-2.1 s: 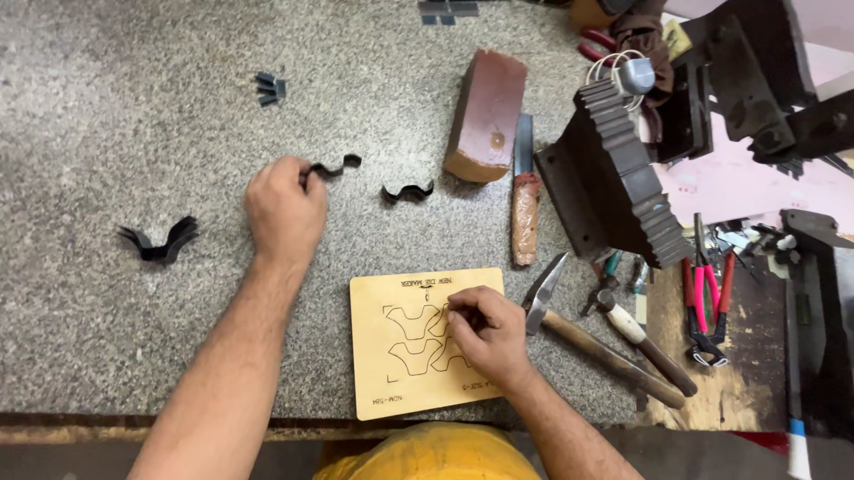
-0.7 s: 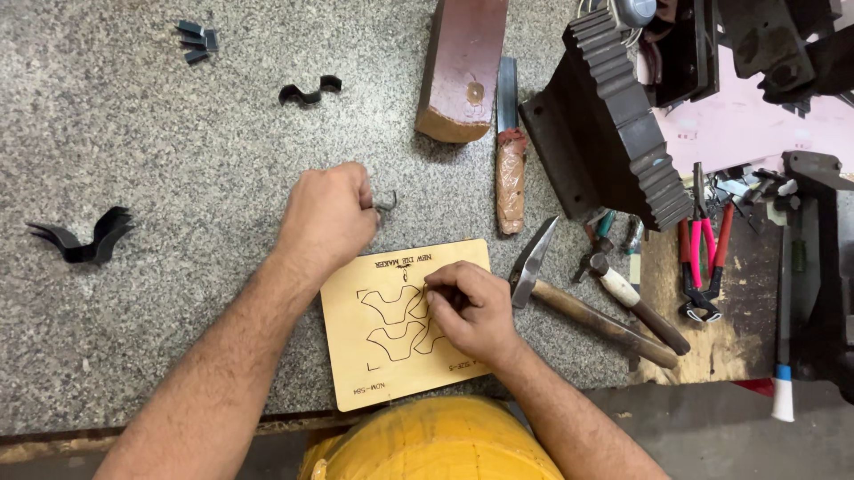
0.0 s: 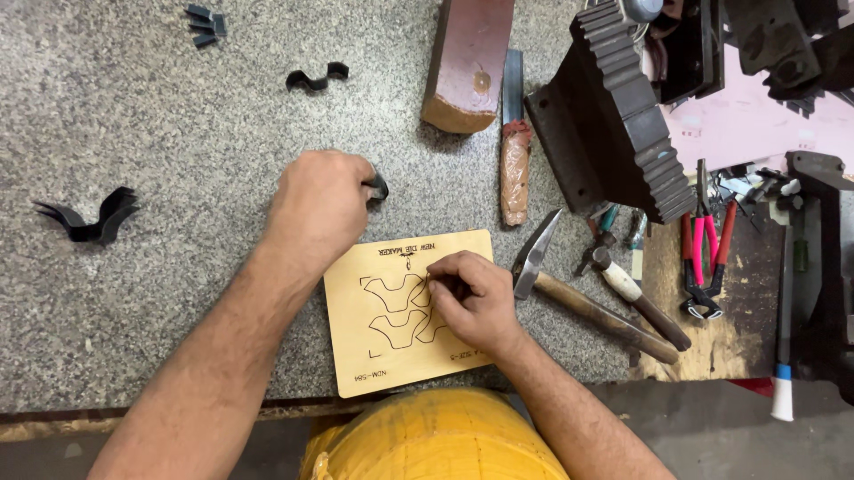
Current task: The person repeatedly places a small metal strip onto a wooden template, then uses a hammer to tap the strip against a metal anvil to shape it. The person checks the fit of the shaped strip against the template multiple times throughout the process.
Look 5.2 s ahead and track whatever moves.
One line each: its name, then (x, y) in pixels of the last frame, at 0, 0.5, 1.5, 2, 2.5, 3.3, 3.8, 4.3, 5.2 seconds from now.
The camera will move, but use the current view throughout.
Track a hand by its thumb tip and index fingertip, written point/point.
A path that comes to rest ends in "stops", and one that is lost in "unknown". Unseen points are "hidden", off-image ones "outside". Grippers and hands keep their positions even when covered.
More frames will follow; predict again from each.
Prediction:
bent blue steel strip: (375, 184) (395, 299) (402, 296) (411, 279) (414, 275) (418, 274) (420, 273) (423, 279) (530, 316)
left hand: (370, 184)/(370, 178) (395, 268)/(364, 289) (395, 322)/(396, 281) (400, 297)/(400, 288) (405, 292)/(404, 290) (402, 290)/(401, 297) (403, 290)/(401, 295) (408, 296)/(415, 289) (529, 329)/(522, 312)
right hand: (436, 282)/(435, 269) (433, 286)/(433, 273) (423, 283)/(429, 275) (446, 291)/(450, 271) (450, 289)/(451, 274) (441, 288)/(443, 270) (429, 283)/(434, 270) (438, 290)/(444, 278) (543, 355)/(543, 327)

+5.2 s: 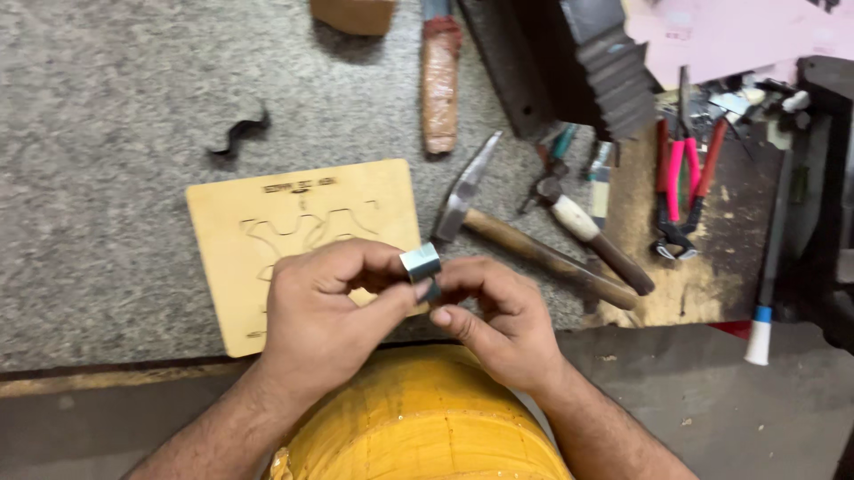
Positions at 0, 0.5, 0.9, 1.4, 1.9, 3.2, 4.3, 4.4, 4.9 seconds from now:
bent blue steel strip: (422, 271) (507, 186) (548, 109) (627, 112) (627, 109) (623, 115) (629, 112) (627, 112) (620, 113)
large wooden-handled cross-peen hammer: (523, 248) (491, 246) (603, 294) (719, 264) (711, 252) (754, 278) (717, 242) (730, 253) (711, 233)
left hand: (414, 287)/(406, 267) (502, 197)/(500, 172) (547, 109)/(536, 100) (621, 119)/(617, 116) (623, 120)/(617, 121) (619, 124)/(613, 129) (623, 124)/(617, 130) (619, 124)/(613, 132) (613, 123)/(608, 131)
right hand: (440, 315)/(445, 283) (554, 301)/(574, 273) (665, 376)/(678, 334) (690, 353)/(698, 303) (691, 347)/(761, 294) (701, 348)/(715, 318) (698, 343)/(757, 289) (699, 342)/(738, 291) (701, 339)/(753, 281)

